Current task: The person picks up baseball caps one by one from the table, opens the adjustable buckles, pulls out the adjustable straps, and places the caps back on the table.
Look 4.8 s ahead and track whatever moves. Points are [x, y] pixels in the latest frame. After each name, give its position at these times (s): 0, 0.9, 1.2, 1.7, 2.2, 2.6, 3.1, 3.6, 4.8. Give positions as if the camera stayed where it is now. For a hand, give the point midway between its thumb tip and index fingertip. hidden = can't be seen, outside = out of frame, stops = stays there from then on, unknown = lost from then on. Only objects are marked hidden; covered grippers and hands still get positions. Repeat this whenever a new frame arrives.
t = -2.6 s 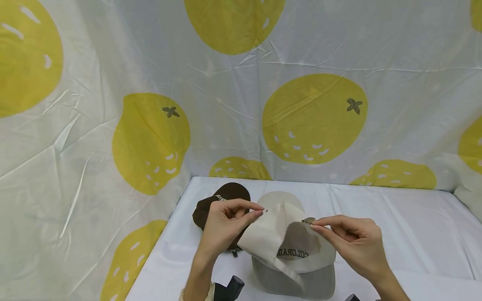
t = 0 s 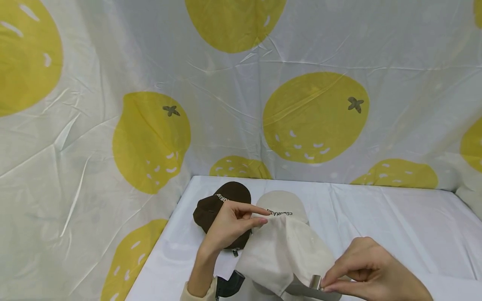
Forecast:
cream baseball cap: [288, 259] [290, 261] [291, 262] [298, 265] [300, 265] [302, 266] stops
left hand: [263, 220] [275, 223] [276, 223] [279, 225] [280, 228] [280, 231] [282, 235] stops
right hand: [322, 291] outside [317, 300] [310, 259] [298, 230] [297, 233] [297, 237] [300, 239] [300, 240]

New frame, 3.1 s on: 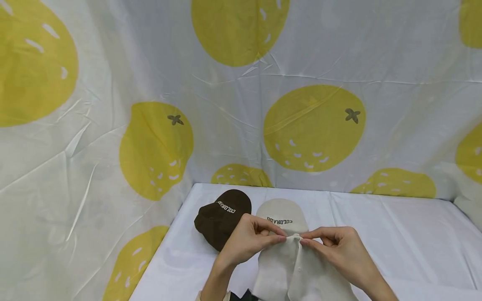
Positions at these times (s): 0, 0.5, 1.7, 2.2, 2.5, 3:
cream baseball cap: [302, 272] [303, 272] [303, 271] [304, 274] [307, 274] [329, 263]
left hand: [281, 240] [284, 242] [283, 241] [285, 241] [289, 242] [312, 230]
right hand: [296, 242] [299, 244] [299, 245] [303, 244] [309, 246] [333, 231]

